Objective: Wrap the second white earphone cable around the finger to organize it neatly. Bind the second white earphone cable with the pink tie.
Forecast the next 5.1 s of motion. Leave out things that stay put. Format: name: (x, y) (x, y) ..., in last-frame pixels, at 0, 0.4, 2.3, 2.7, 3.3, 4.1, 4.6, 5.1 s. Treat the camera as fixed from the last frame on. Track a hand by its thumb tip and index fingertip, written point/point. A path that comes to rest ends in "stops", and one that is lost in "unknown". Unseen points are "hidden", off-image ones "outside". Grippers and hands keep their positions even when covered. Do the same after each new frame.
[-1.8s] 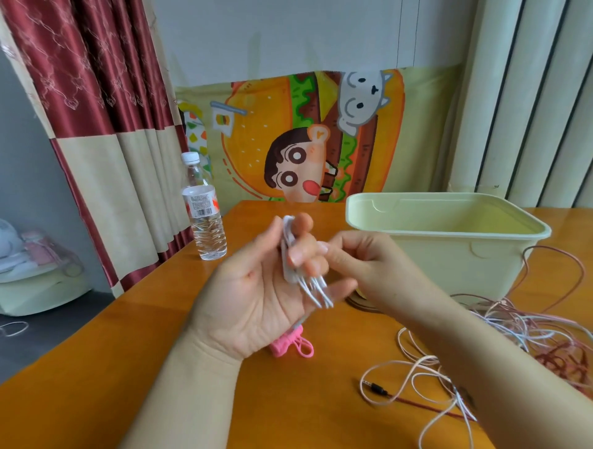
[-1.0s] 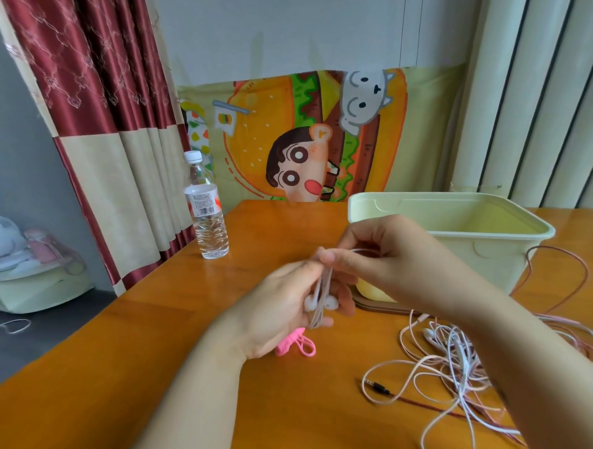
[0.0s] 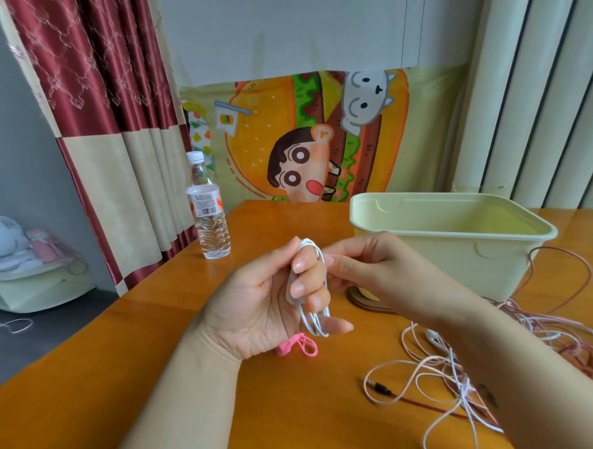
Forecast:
white earphone cable: (309, 289) (311, 300) (325, 292) (328, 298) (337, 291) (272, 271) (282, 288) (291, 304)
left hand: (312, 239)/(322, 266) (317, 248)/(327, 277) (344, 299)/(359, 285) (338, 303)/(340, 308) (359, 291)/(372, 295) (275, 274)/(275, 288) unknown
right hand: (324, 259)/(304, 270) (328, 271)/(313, 293) (346, 298)/(319, 249) (350, 293)/(329, 277) (339, 283)/(336, 281) (320, 267)/(312, 269) (293, 331)/(292, 329) (296, 344)/(297, 322)

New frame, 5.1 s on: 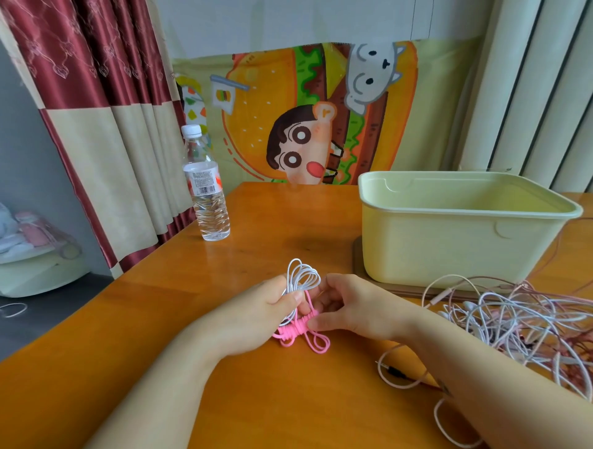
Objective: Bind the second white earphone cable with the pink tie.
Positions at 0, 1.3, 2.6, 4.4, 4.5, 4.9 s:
white earphone cable: (298, 285) (393, 237) (446, 334) hidden (411, 303) (407, 280)
pink cable tie: hidden (436, 239) (443, 275) (435, 339) (416, 315) (403, 307)
bunch of pink cable ties: (298, 331) (308, 310) stops
left hand: (294, 277)/(293, 286) (411, 229)/(426, 235) (474, 307)/(478, 320) unknown
right hand: (304, 327)/(304, 304) (408, 249)/(429, 236) (420, 276)/(412, 278) (437, 321)/(425, 329) (426, 306)/(419, 318) (417, 298)/(402, 302)

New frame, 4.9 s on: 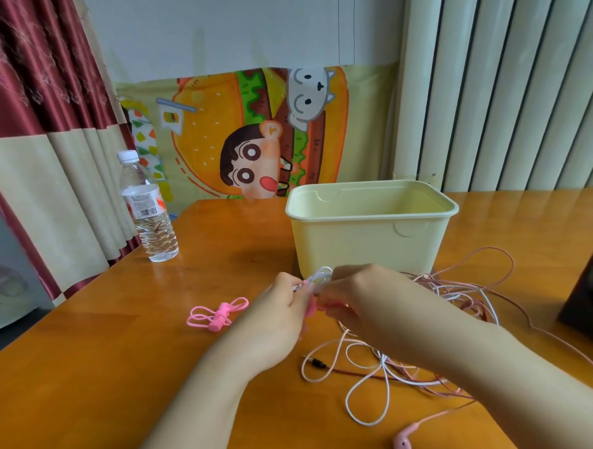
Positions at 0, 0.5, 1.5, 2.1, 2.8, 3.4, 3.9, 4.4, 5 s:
white earphone cable: (316, 280) (314, 327) (350, 315) (346, 273) (321, 261) (321, 273) (319, 281) (326, 287) (321, 294)
pink cable tie: (312, 304) (337, 311) (363, 323) (357, 289) (330, 263) (332, 270) (336, 269) (336, 280) (326, 284)
left hand: (312, 272)/(315, 295) (332, 287)/(339, 310) (366, 328)/(363, 312) (354, 290)/(358, 251) (326, 261)/(336, 239) (339, 269)/(335, 242) (328, 274)/(343, 256) (335, 279)/(339, 255) (322, 261)/(332, 263)
right hand: (320, 294)/(313, 300) (330, 283)/(319, 287) (352, 309)/(353, 299) (355, 278)/(330, 277) (336, 271)/(323, 273) (336, 275)/(323, 279) (333, 271)/(338, 271) (333, 273)/(333, 275) (327, 289)/(328, 289)

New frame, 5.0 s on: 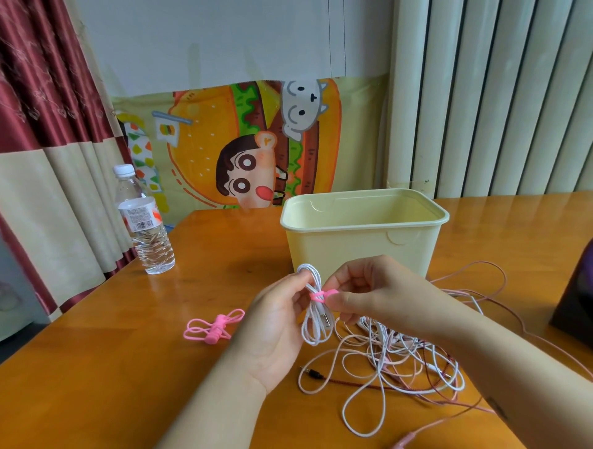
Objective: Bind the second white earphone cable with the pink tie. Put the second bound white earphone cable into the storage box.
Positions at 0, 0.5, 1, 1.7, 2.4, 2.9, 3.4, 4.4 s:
white earphone cable: (315, 305) (313, 296) (323, 298) (322, 309) (323, 295) (324, 257) (338, 219) hidden
pink cable tie: (321, 295) (317, 290) (339, 299) (331, 319) (330, 307) (337, 264) (346, 220) hidden
pale pink earphone cable: (335, 356) (335, 356) (335, 356) (335, 356) (335, 356) (335, 356) (340, 351) (308, 319)
tangled mass of earphone cables: (400, 352) (400, 352) (400, 352) (400, 352) (400, 352) (400, 352) (400, 352) (409, 364)
left hand: (316, 273)/(326, 274) (312, 266)/(325, 263) (337, 293)/(341, 267) (332, 299)/(337, 300) (331, 292)/(336, 287) (308, 262)/(317, 256) (349, 346)/(355, 344) (272, 284)/(289, 282)
right hand: (321, 300)/(323, 300) (322, 291)/(321, 295) (333, 280)/(330, 284) (335, 284)/(331, 290) (336, 275)/(333, 280) (351, 245)/(347, 245) (352, 203)/(346, 202) (401, 347)/(396, 336)

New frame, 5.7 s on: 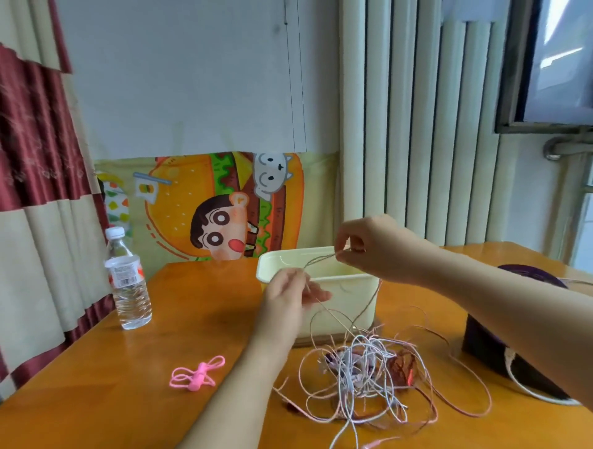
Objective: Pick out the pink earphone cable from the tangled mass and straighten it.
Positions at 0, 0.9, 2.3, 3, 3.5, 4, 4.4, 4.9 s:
pale pink earphone cable: (322, 258) (328, 211) (321, 252) (340, 292) (360, 261) (366, 254) (364, 248) (363, 240)
tangled mass of earphone cables: (369, 372) (372, 350) (377, 382) (381, 382) (373, 379) (366, 378) (366, 383) (362, 383)
left hand: (302, 270)/(314, 282) (265, 179)/(272, 189) (260, 174)/(294, 192) (354, 276)/(355, 283) (361, 319)/(362, 316) (361, 306)/(356, 315) (350, 301)/(357, 319) (366, 331)/(350, 321)
right hand: (336, 250)/(335, 250) (366, 264)/(379, 263) (339, 281)/(346, 284) (353, 265)/(348, 264) (356, 258)/(357, 258) (365, 244)/(368, 244) (364, 239)/(367, 239) (367, 229)/(370, 228)

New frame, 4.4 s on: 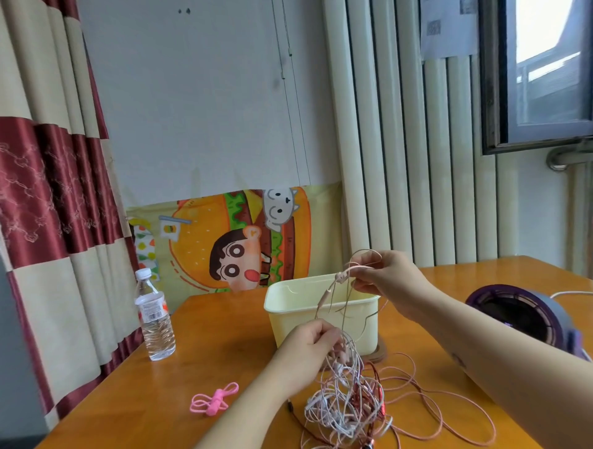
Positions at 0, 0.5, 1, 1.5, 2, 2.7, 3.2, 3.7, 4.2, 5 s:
pale pink earphone cable: (339, 281) (339, 274) (346, 273) (348, 276) (349, 274) (346, 284) (359, 279) (296, 285) (249, 282) (249, 237)
tangled mass of earphone cables: (346, 400) (343, 400) (343, 401) (342, 411) (342, 413) (366, 413) (403, 397) (382, 400) stops
left hand: (339, 327)/(346, 343) (354, 354)/(339, 345) (331, 339)/(330, 341) (329, 373)/(336, 354) (321, 345)/(322, 345) (348, 438)/(341, 397) (383, 393)/(383, 355) (316, 285)/(311, 259) (223, 259)/(234, 261) (210, 253)/(221, 252)
right hand: (349, 270)/(349, 270) (351, 262)/(352, 261) (358, 260)/(356, 259) (356, 263)/(358, 263) (359, 259)/(360, 258) (347, 264)/(347, 263) (361, 269)/(358, 268) (296, 279)/(291, 278) (308, 316)/(307, 317) (329, 214)/(317, 240)

